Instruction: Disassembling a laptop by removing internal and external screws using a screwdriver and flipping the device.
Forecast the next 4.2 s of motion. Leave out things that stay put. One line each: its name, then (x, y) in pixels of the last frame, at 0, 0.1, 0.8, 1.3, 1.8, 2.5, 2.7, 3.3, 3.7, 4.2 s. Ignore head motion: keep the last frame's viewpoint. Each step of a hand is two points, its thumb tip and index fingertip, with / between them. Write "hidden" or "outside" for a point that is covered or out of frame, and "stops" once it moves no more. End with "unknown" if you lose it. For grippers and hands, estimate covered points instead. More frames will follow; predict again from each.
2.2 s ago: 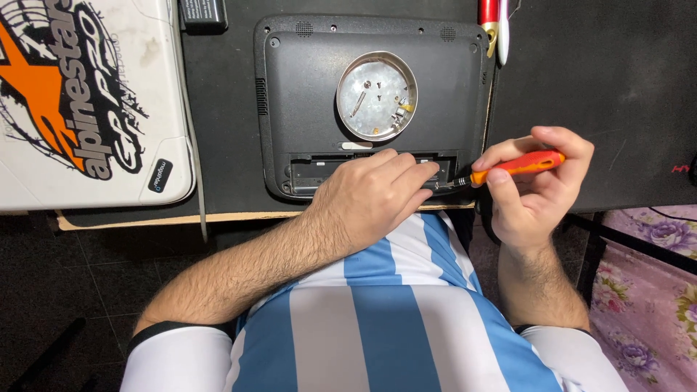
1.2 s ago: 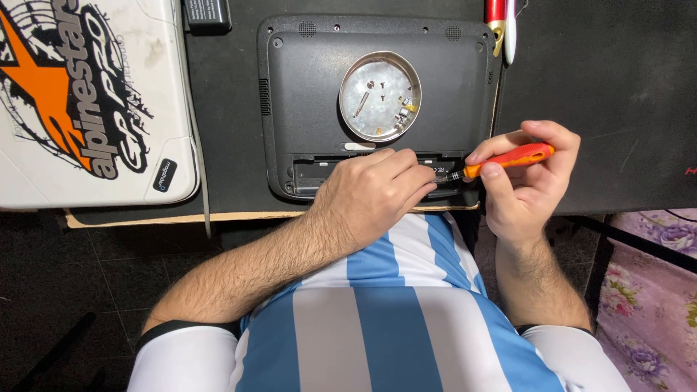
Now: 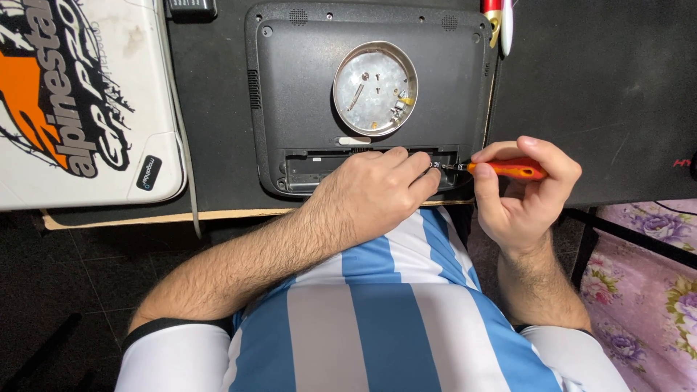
orange and red screwdriver: (503, 169) (501, 169) (490, 172) (484, 169) (460, 169) (458, 171) stops
left hand: (421, 177)/(420, 183) (418, 178)/(422, 181) (419, 178)/(433, 173) (425, 180)/(431, 178) (424, 180)/(434, 176) (430, 180)/(431, 177) (429, 184)/(431, 177) (424, 181)/(428, 179) (423, 180)/(431, 177) (429, 178)/(434, 175)
right hand: (484, 160)/(524, 147) (482, 160)/(521, 147) (466, 166)/(491, 164) (471, 169)/(480, 162) (475, 173)/(474, 176) (488, 169)/(491, 186) (469, 177)/(489, 182) (486, 178)/(496, 191) (464, 174)/(504, 191) (465, 174)/(498, 192)

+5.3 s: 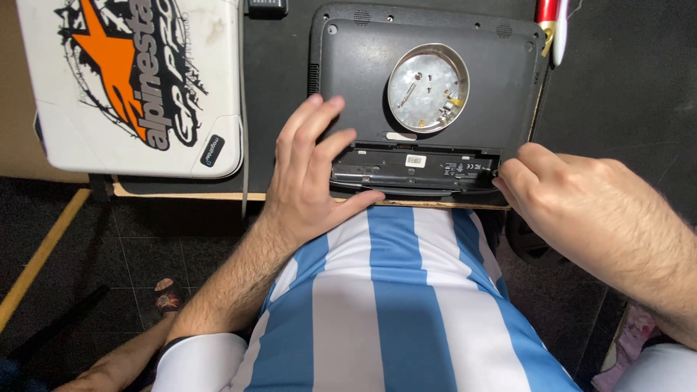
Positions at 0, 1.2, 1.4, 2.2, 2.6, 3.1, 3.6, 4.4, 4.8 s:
orange and red screwdriver: (495, 173) (530, 162) (504, 145) (478, 136) (488, 127) (492, 119) (502, 119) (502, 123) (514, 122)
round metal screw dish: (428, 88) (423, 102) (393, 105) (395, 109) (399, 100) (412, 87) stops
left hand: (387, 191)/(353, 133) (421, 139)/(393, 132) (393, 142)/(364, 138) (395, 143)/(363, 141) (402, 138)/(369, 134) (425, 114)/(411, 97) (417, 106)/(420, 89) (428, 113)/(418, 109) (415, 113)/(393, 130)
right hand: (521, 179)/(538, 198) (507, 156)/(526, 154) (522, 150)/(528, 136) (453, 123)/(492, 126) (471, 115)/(514, 117) (476, 116)/(521, 113) (481, 118)/(529, 111) (485, 123)/(531, 114) (500, 120)/(550, 109)

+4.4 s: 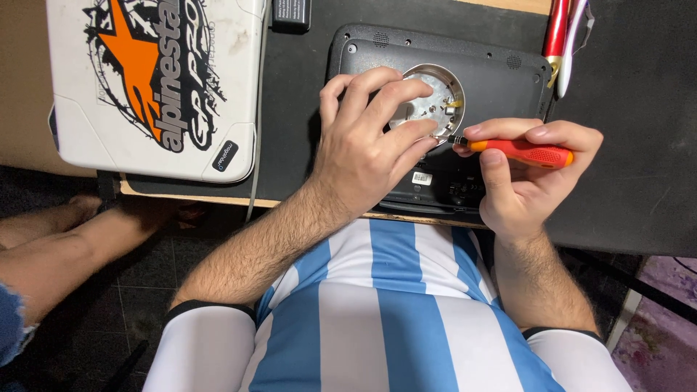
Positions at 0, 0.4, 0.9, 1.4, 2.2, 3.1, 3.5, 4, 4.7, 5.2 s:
orange and red screwdriver: (510, 148) (521, 148) (519, 147) (514, 150) (519, 144) (518, 148) (442, 167) (451, 171) (443, 174) (419, 181)
round metal screw dish: (427, 105) (423, 106) (293, 97) (286, 94) (299, 79) (299, 67) stops
left hand: (437, 132)/(429, 128) (424, 132)/(403, 147) (312, 130)/(299, 140) (297, 119)/(297, 130) (308, 104)/(309, 116) (322, 118)/(313, 87) (372, 205)/(359, 185) (399, 201)/(389, 183) (400, 210)/(396, 180) (398, 202)/(393, 180)
right hand: (493, 147)/(538, 142) (508, 145)/(555, 138) (506, 143)/(554, 137) (499, 145)/(546, 142) (500, 138)/(547, 134) (500, 144)/(545, 136) (423, 169)/(461, 151) (436, 172)/(467, 156) (425, 174)/(450, 156) (422, 184)/(447, 184)

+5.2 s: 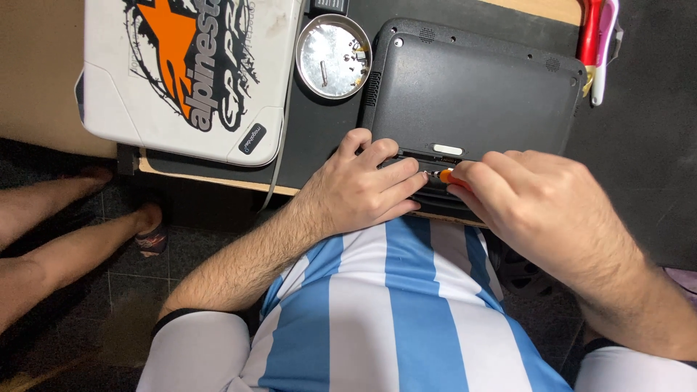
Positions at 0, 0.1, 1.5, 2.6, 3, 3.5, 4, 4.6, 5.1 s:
orange and red screwdriver: (448, 176) (445, 177) (445, 176) (432, 59) (400, 47) (401, 58) (422, 44) (423, 47) (394, 65)
left hand: (420, 198)/(420, 175) (421, 195)/(420, 175) (418, 188)/(417, 179) (343, 112)/(324, 81) (333, 107)/(317, 81) (347, 106)/(323, 90) (355, 113)/(334, 79) (343, 117)/(324, 82) (345, 118)/(326, 78)
right hand: (451, 179)/(476, 181) (444, 180)/(493, 198) (438, 185)/(483, 179) (429, 51)/(432, 47) (387, 51)/(398, 34) (387, 61)/(395, 49) (411, 38)/(426, 29) (415, 40)/(433, 33) (380, 68)/(388, 62)

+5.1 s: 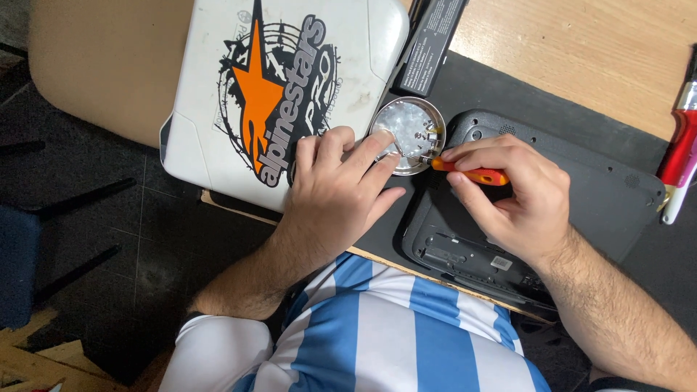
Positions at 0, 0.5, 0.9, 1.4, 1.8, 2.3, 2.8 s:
orange and red screwdriver: (466, 171) (480, 160) (496, 159) (590, 225) (532, 252) (525, 256) (524, 258)
left hand: (400, 190)/(392, 158) (409, 185)/(392, 157) (415, 159)/(403, 170) (433, 238)/(443, 244) (450, 242)/(456, 247) (455, 240)/(447, 243) (458, 245)/(449, 247)
right hand: (451, 169)/(460, 167) (470, 160)/(485, 154) (484, 156)/(505, 148) (608, 225)/(630, 195) (551, 258)/(571, 243) (504, 256)/(559, 248) (504, 256)/(556, 249)

